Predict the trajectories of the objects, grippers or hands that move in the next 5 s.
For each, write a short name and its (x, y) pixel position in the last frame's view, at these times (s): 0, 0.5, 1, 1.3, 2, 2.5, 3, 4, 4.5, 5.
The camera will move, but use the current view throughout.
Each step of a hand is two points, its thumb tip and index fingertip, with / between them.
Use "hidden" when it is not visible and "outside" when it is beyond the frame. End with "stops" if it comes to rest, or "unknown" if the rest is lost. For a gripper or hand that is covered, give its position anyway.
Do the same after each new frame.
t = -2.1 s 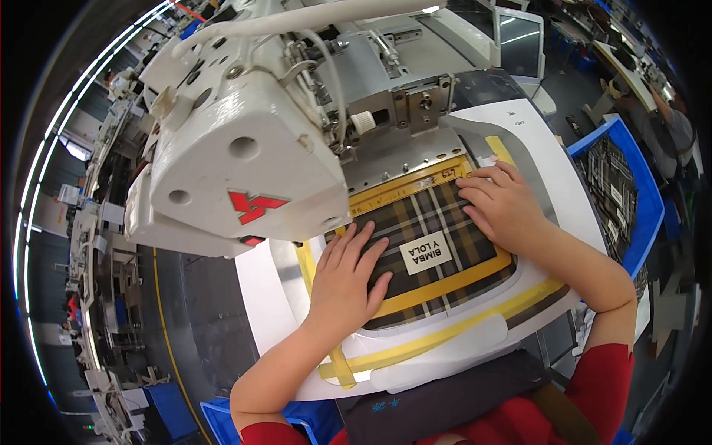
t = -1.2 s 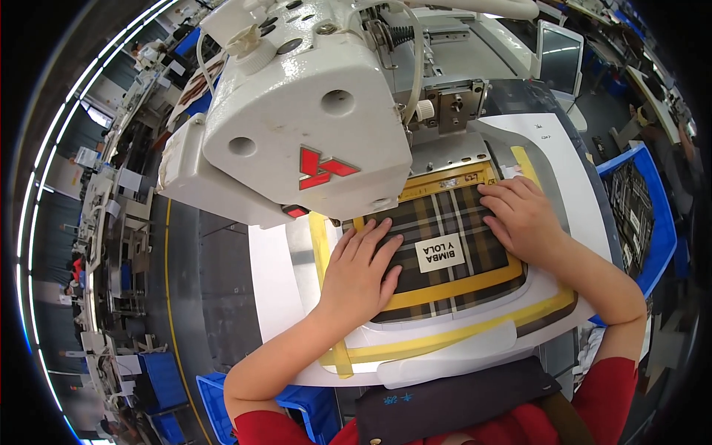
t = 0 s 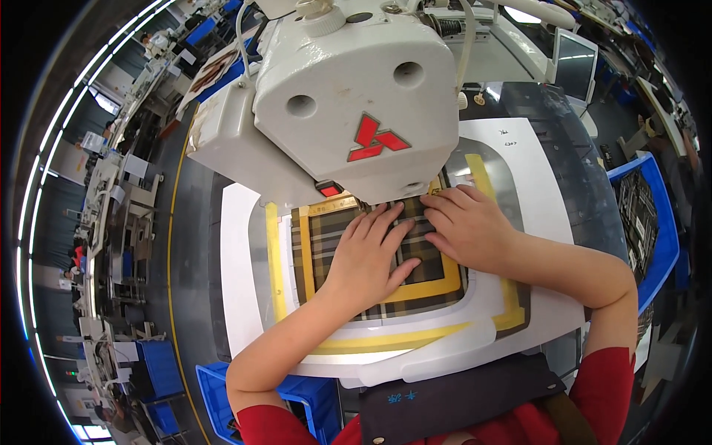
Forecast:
plaid fabric panel with labelled pocket: (378, 247) (370, 248) (363, 247) (360, 243) (348, 223) (339, 208) (337, 202) (359, 191) (382, 171) (484, 150)
left hand: (413, 260)/(410, 221) (411, 257)/(406, 217) (410, 272)/(408, 234) (399, 308)/(405, 273) (391, 286)/(393, 245) (386, 249)/(379, 212) (379, 244)/(368, 203) (382, 324)/(404, 302) (352, 315)/(366, 301) (358, 311)/(371, 295)
right hand: (433, 237)/(432, 215) (440, 271)/(434, 252) (438, 293)/(431, 273) (438, 290)/(429, 273) (428, 263)/(417, 245) (417, 227)/(406, 210) (414, 214)/(405, 202) (428, 213)/(422, 174) (481, 207)/(470, 173) (558, 128)/(554, 127)

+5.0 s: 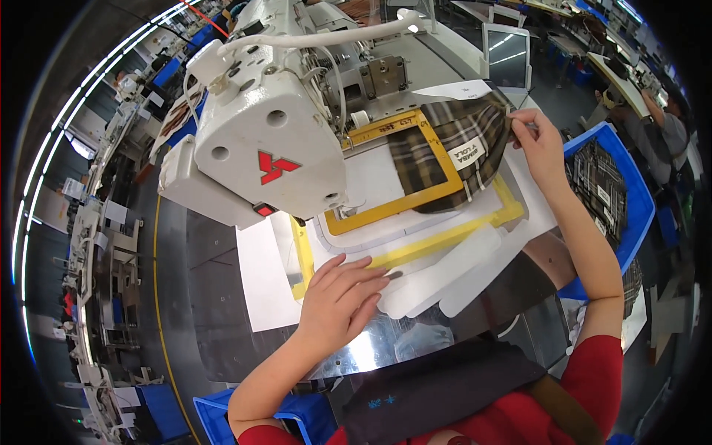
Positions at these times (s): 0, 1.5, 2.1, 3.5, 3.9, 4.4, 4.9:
white backing strip: hidden (401, 305) (458, 309) (367, 212) (356, 208) (392, 189) (390, 198)
stack of white strips: (441, 276) (413, 294) hidden (440, 278) stops
left hand: (376, 299)/(386, 280) (393, 319)/(393, 293) (447, 323)/(445, 280) (375, 279)/(364, 264) (380, 254)/(368, 229) (379, 258)/(365, 225) (378, 256)/(364, 224)
right hand: (505, 125)/(502, 124) (433, 299)/(423, 284) (486, 295)/(488, 281) (377, 223)/(391, 210) (358, 220)/(370, 203) (427, 184)/(449, 187) (439, 167)/(452, 161)

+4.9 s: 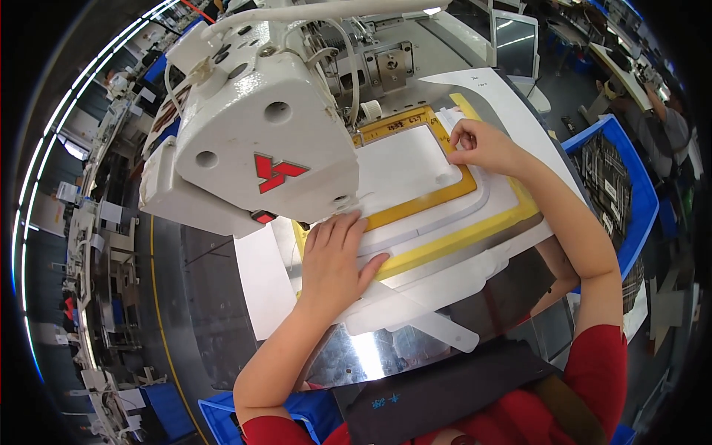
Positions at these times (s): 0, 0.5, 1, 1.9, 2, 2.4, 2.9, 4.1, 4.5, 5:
white backing strip: (428, 319) (432, 313) (429, 336) stops
plaid fabric panel without label: hidden hidden (269, 395) (292, 369) (291, 369) (288, 371) (285, 372) (306, 307) (303, 284) (391, 226)
left hand: (379, 256)/(364, 222) (423, 323)/(429, 298) (236, 400)/(238, 387) (309, 350)/(302, 347) (313, 347)/(304, 344) (308, 348)/(303, 346) (281, 357)/(284, 359) (297, 231)/(289, 212) (298, 199)/(289, 182) (288, 197)/(284, 180)
right hand: (445, 159)/(459, 153) (427, 182)/(431, 175) (443, 231)/(427, 215) (470, 291)/(445, 285) (468, 292)/(443, 287) (462, 293)/(437, 290) (459, 296)/(434, 293) (375, 270)/(348, 269) (363, 274)/(340, 266) (472, 221)/(450, 210)

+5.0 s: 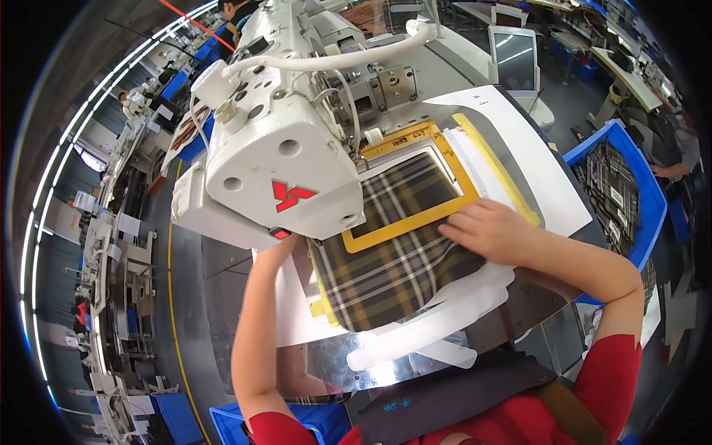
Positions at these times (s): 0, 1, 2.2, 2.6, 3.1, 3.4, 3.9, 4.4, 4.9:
plaid fabric panel without label: (392, 245) (398, 208) (397, 247) stops
plaid pocket piece with white label: hidden hidden hidden (621, 194) (619, 197) (626, 182) (454, 272) (408, 192) (413, 194)
left hand: (301, 218)/(297, 202) (307, 224)/(304, 210) (380, 300)/(373, 270) (359, 298)/(356, 274) (351, 290)/(353, 270) (402, 292)/(401, 272) (381, 273)/(387, 252) (315, 231)/(316, 221) (342, 211)/(337, 180)
right hand: (468, 238)/(447, 228) (455, 126)/(453, 123) (468, 253)/(462, 232) (477, 232)/(478, 215) (600, 183)/(599, 185) (580, 172)/(578, 154) (418, 242)/(413, 229) (384, 164)/(390, 159) (382, 173)/(383, 166)

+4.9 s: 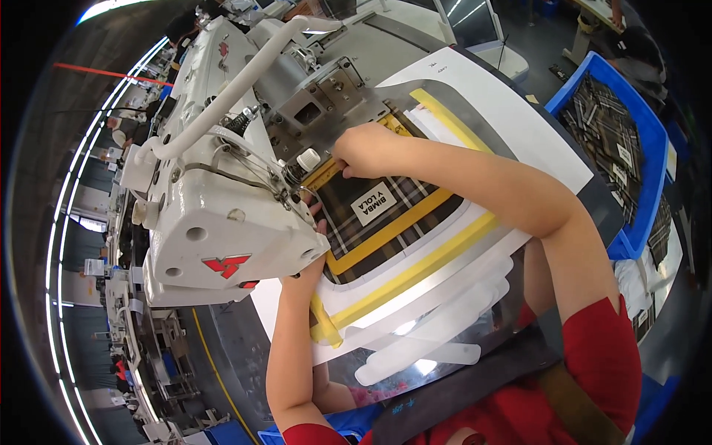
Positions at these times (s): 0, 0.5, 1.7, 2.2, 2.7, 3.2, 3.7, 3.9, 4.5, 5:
plaid fabric panel without label: (395, 245) (395, 245) (395, 245) (395, 245) (395, 245) (409, 247) (419, 259) (422, 263) (426, 262) (433, 259)
plaid pocket piece with white label: (376, 200) (361, 201) (337, 216) (339, 221) (344, 215) (340, 226) (349, 211) (351, 206) stops
left hand: (320, 225)/(305, 197) (331, 235)/(322, 214) (326, 232)/(326, 212) (318, 219)/(317, 200) (317, 216)/(318, 196) (314, 232)/(316, 213) (309, 230)/(301, 216) (309, 231)/(299, 218) (357, 254)/(347, 224) (360, 251)/(349, 222)
right hand: (350, 175)/(349, 166) (368, 253)/(356, 249) (379, 248)/(360, 241) (378, 241)/(365, 233) (376, 238)/(366, 231) (348, 210)/(340, 199) (356, 219)/(338, 206) (354, 226)/(340, 209) (419, 176)/(403, 155) (425, 172)/(407, 152)

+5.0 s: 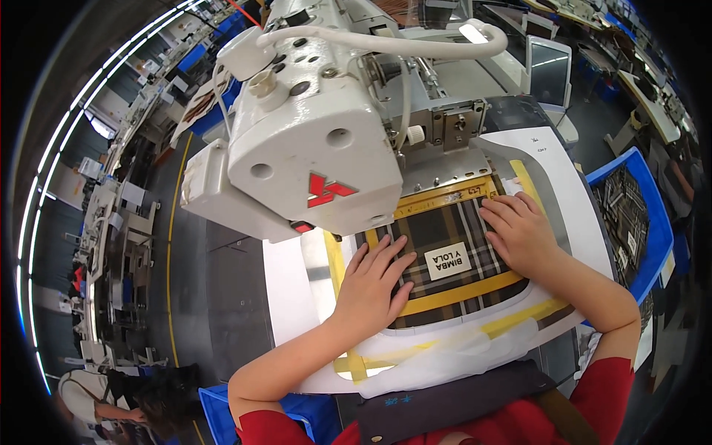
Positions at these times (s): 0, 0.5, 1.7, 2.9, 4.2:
plaid fabric panel without label: (458, 308) (452, 310) (470, 300) (484, 291) (496, 271)
left hand: (408, 284)/(410, 254) (405, 283)/(408, 253) (465, 253)/(464, 221) (476, 269)/(479, 247) (470, 273)/(468, 249)
right hand: (491, 235)/(484, 211) (491, 237)/(483, 212) (481, 246)/(473, 217) (501, 284)/(492, 265) (673, 345)/(646, 371)

